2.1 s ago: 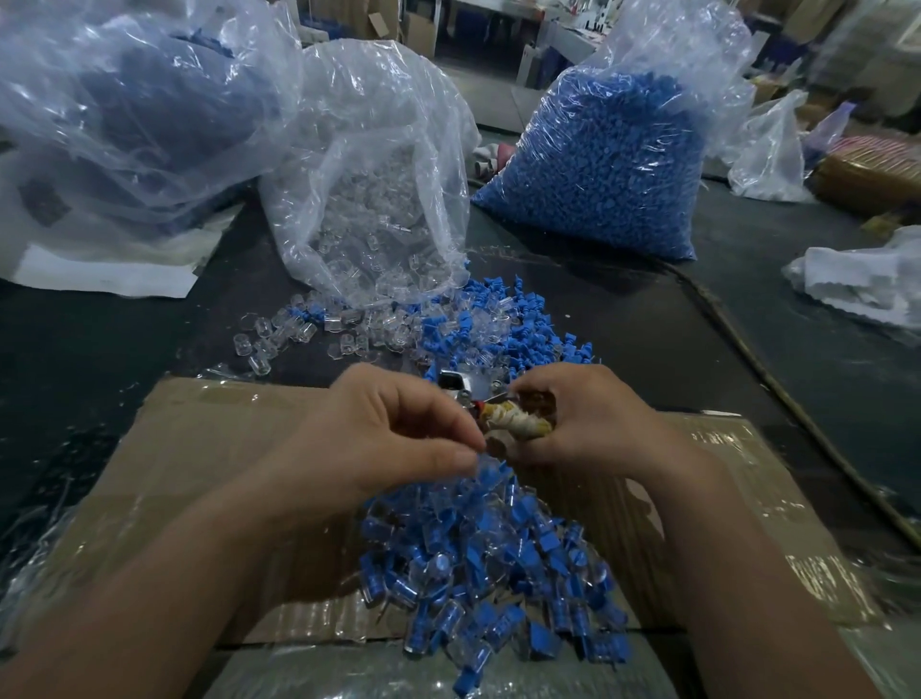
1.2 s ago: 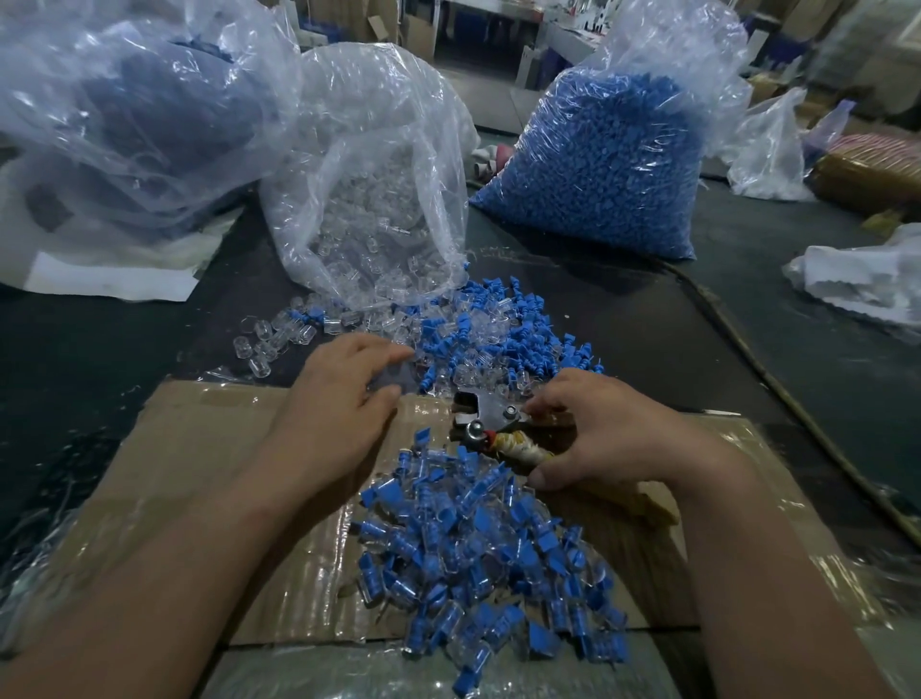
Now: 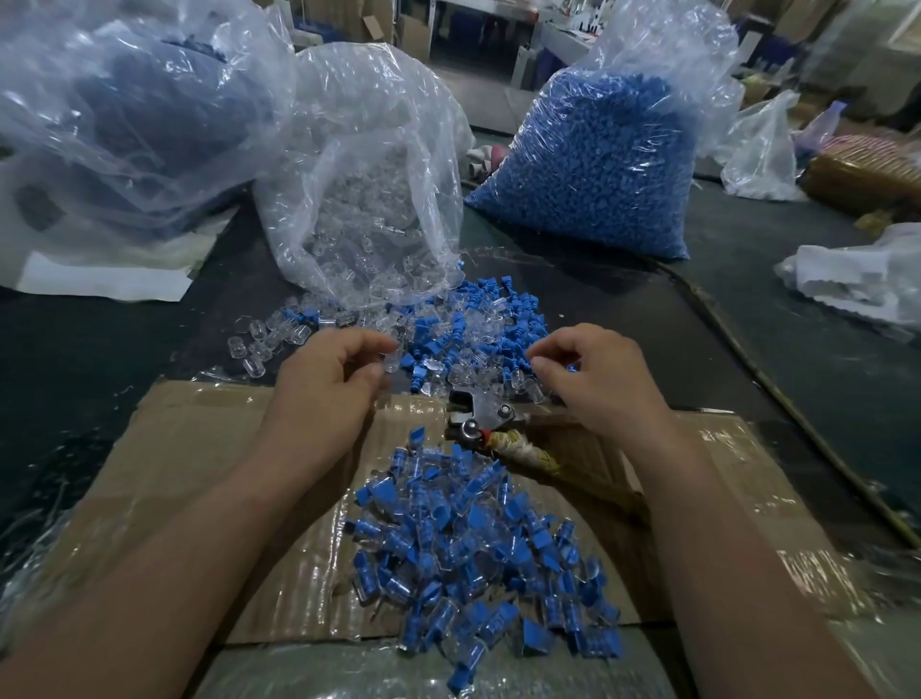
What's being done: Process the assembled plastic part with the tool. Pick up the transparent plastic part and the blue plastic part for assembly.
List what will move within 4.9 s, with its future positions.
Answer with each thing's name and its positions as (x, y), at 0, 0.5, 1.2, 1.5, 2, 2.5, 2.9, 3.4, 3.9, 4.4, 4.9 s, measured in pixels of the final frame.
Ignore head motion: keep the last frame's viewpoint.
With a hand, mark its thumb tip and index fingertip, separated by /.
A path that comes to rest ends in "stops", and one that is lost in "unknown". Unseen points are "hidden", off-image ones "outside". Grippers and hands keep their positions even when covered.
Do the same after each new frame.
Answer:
pliers with taped handles: (520, 437) (520, 437) (520, 437) (520, 437) (520, 437) (520, 437) (520, 437) (520, 437) (518, 438) (528, 400) (496, 369)
clear plastic cap: (390, 362) (399, 369) (420, 374) (428, 369) (434, 379) (436, 384) (440, 387) (422, 373) (417, 368) (412, 363) (402, 351)
blue plastic plug: hidden hidden (464, 351) (435, 370) (441, 372) (445, 384) (449, 387) (427, 371) (422, 367) (416, 361) (406, 349)
left hand: (373, 361)/(404, 339) (398, 378)/(407, 350) (414, 372)/(409, 365) (433, 378)/(428, 372) (439, 385)/(436, 369) (436, 398)/(441, 389) (443, 403)/(450, 387) (423, 386)/(425, 380) (417, 381)/(414, 375) (409, 378)/(407, 367) (403, 364)/(405, 354)
right hand: (529, 352)/(519, 352) (496, 370)/(494, 359) (460, 361)/(465, 358) (428, 375)/(434, 379) (422, 385)/(436, 344) (434, 400)/(432, 346) (441, 398)/(436, 355) (505, 390)/(505, 359) (523, 493)/(506, 406) (541, 419)/(524, 409) (498, 404)/(497, 372)

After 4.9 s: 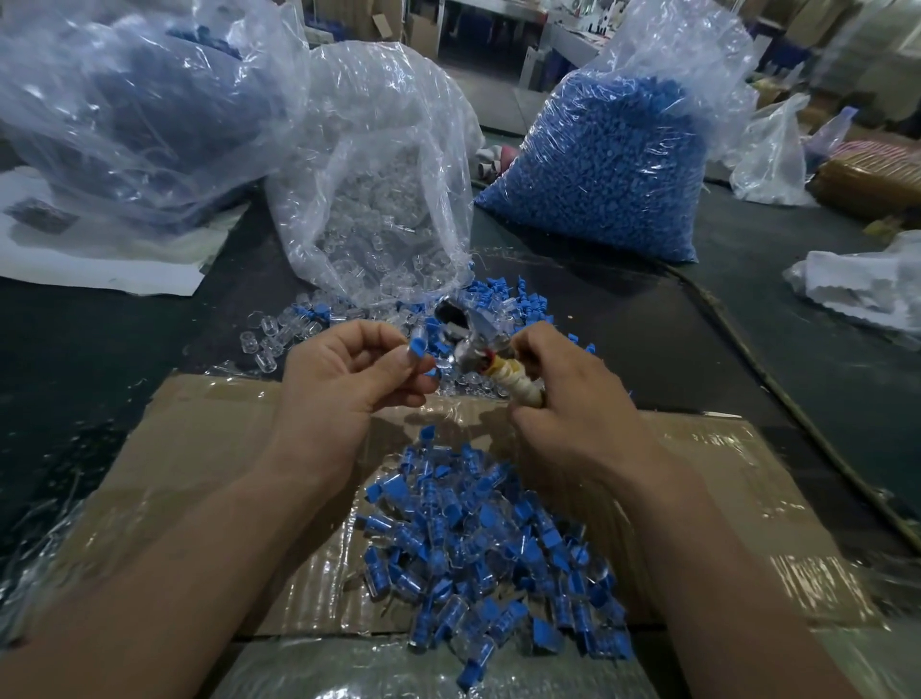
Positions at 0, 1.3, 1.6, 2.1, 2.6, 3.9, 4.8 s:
pliers with taped handles: (507, 369) (485, 381) (485, 383) (519, 408) (524, 429) (530, 446) (530, 446)
clear plastic cap: (413, 349) (414, 347) (414, 347) (414, 396) (378, 487) stops
blue plastic plug: (417, 347) (416, 350) (417, 350) (424, 399) (363, 487) stops
left hand: (415, 361)/(417, 352) (417, 360)/(418, 355) (416, 359)/(417, 353) (407, 403)/(422, 397) (402, 374)/(407, 374) (418, 379)/(421, 344) (445, 383)/(426, 376)
right hand: (507, 403)/(507, 371) (475, 411)/(482, 399) (479, 410)/(488, 403) (518, 436)/(501, 392) (514, 471)/(505, 396) (555, 370)/(546, 344) (540, 368)/(553, 366)

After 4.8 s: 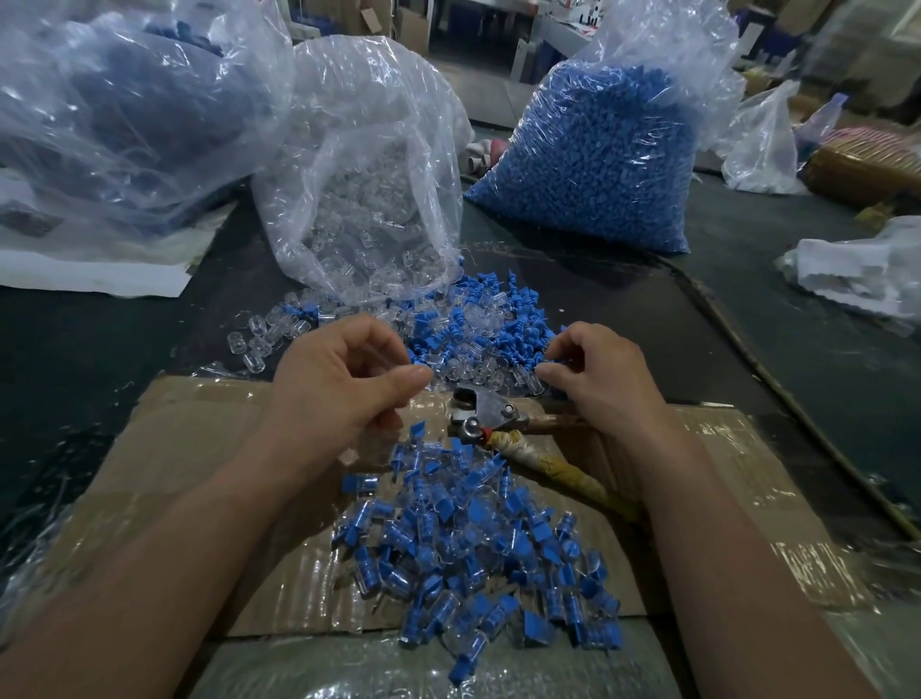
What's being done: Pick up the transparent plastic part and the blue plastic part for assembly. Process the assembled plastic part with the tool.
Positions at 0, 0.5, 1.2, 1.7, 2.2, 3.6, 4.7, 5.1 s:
pliers with taped handles: (521, 437) (521, 437) (521, 437) (521, 437) (521, 437) (521, 437) (522, 405) (533, 334)
clear plastic cap: (413, 368) (427, 363) (441, 373) (436, 380) (429, 377) (432, 388) (412, 368) (408, 356)
blue plastic plug: (548, 360) (465, 350) (449, 387) (442, 378) (435, 377) (439, 388) (418, 366) (412, 353)
left hand: (433, 378)/(413, 371) (423, 374)/(432, 361) (434, 379)/(440, 369) (439, 385)/(442, 377) (440, 390)/(428, 379) (437, 399)/(438, 392) (411, 377)/(412, 370) (405, 363)/(406, 357)
right hand: (531, 362)/(544, 359) (469, 358)/(467, 344) (438, 393)/(460, 406) (428, 383)/(454, 399) (427, 393)/(418, 342) (428, 403)/(427, 366) (544, 420)/(537, 424) (510, 353)/(537, 357)

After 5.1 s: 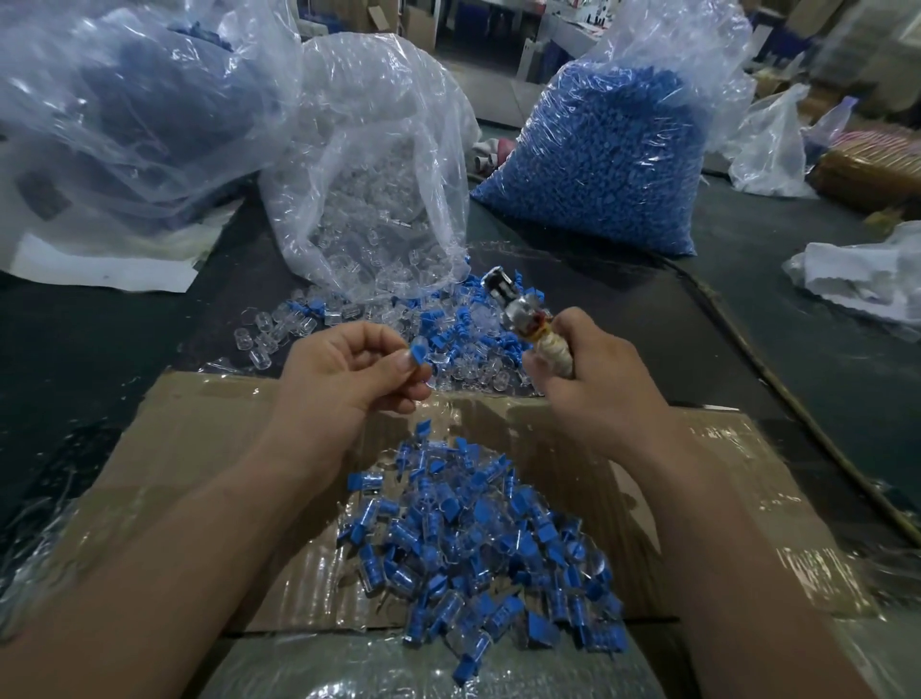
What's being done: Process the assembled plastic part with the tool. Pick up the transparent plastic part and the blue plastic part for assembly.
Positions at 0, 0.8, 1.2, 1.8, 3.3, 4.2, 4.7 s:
pliers with taped handles: (540, 334) (485, 374) (485, 380) (483, 380) (521, 437) stops
clear plastic cap: (414, 355) (413, 344) (414, 346) (413, 344) hidden (379, 457) (379, 457)
blue plastic plug: (419, 352) (416, 344) (417, 349) (414, 348) hidden (369, 448) (369, 448)
left hand: (412, 362)/(412, 356) (415, 350)/(416, 341) (413, 355)/(417, 350) (410, 352)/(413, 349) (439, 371)/(446, 361) (392, 355)/(402, 348) (395, 367)/(401, 349)
right hand: (516, 353)/(544, 357) (476, 404)/(487, 381) (464, 397)/(490, 401) (463, 389)/(487, 395) (507, 381)/(507, 383) (502, 359)/(496, 348) (501, 363)/(495, 355)

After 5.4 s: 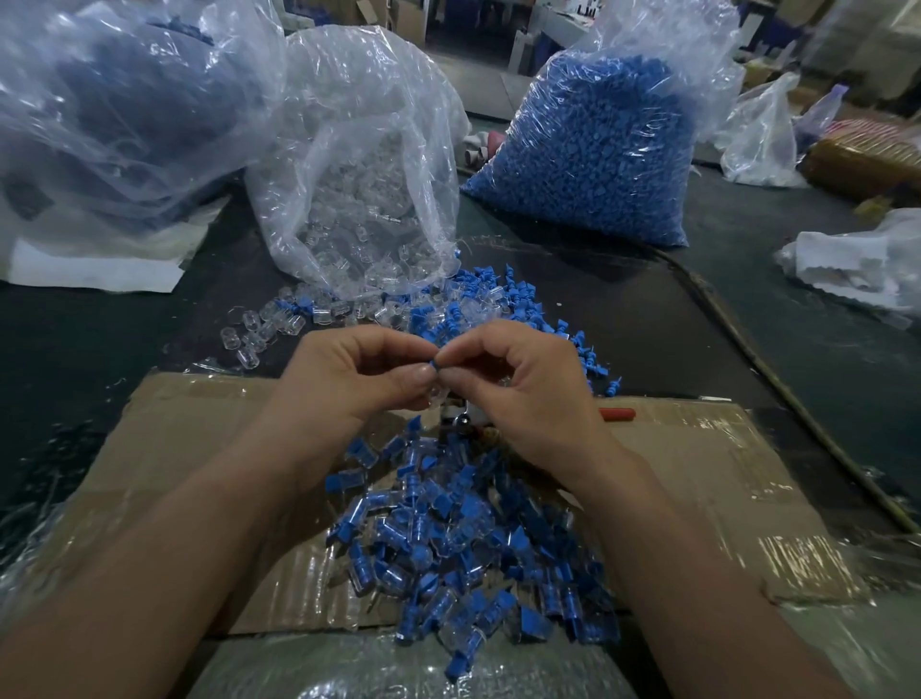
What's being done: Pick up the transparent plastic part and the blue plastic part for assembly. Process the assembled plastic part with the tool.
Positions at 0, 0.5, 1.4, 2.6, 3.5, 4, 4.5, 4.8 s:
pliers with taped handles: (507, 429) (507, 429) (507, 429) (507, 429) (510, 401) (499, 351) (475, 371) (474, 372)
clear plastic cap: (429, 370) (421, 364) (432, 358) (430, 377) (409, 357) (403, 345) (400, 341) (399, 337)
blue plastic plug: (437, 363) (436, 361) (442, 366) (438, 376) (415, 354) (407, 342) stops
left hand: (433, 382)/(445, 356) (415, 362)/(439, 356) (431, 361)/(429, 364) (433, 387)/(429, 376) (405, 370)/(407, 357) (399, 355)/(401, 346) (399, 346)/(400, 338) (397, 345)/(400, 337)
right hand: (433, 372)/(426, 358) (435, 364)/(436, 357) (424, 387)/(431, 339) (423, 396)/(427, 358) (526, 426)/(512, 405) (504, 385)/(503, 357) (471, 406)/(475, 380) (471, 403)/(473, 390)

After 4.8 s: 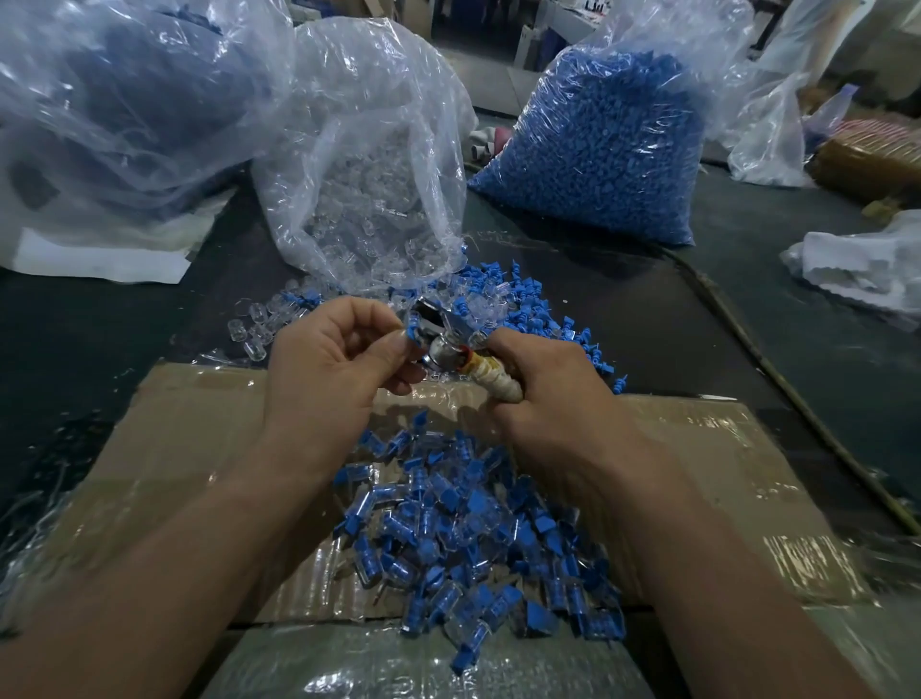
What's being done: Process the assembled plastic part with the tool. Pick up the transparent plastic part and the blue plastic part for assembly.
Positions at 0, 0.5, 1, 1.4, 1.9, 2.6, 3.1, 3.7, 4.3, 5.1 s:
pliers with taped handles: (482, 368) (481, 367) (510, 391) (515, 404) (521, 422) stops
clear plastic cap: (409, 331) (409, 331) (443, 381) (472, 491) hidden hidden hidden hidden hidden hidden
blue plastic plug: (412, 333) (410, 334) (453, 385) (471, 507) hidden hidden hidden hidden hidden hidden
clear plastic cap: hidden hidden hidden hidden (381, 356) (393, 336) (418, 343) (433, 359) (434, 364) (440, 375)
blue plastic plug: hidden hidden hidden hidden hidden hidden (549, 359) (542, 326) (447, 361) (450, 372)
left hand: (405, 339)/(409, 331) (407, 341)/(410, 335) (434, 390)/(448, 382) (473, 481)/(476, 472) (380, 355)/(380, 315) (389, 329)/(402, 331) (411, 350)/(438, 327) (427, 369)/(439, 341) (430, 361)/(432, 353) (448, 383)/(448, 366)
right hand: (478, 399)/(481, 386) (479, 395)/(485, 387) (512, 416)/(493, 375) (519, 435)/(496, 386) (512, 454)/(498, 382) (571, 331)/(559, 323) (537, 359)/(529, 345) (527, 331)/(536, 310) (434, 372)/(441, 367) (427, 392)/(440, 361)

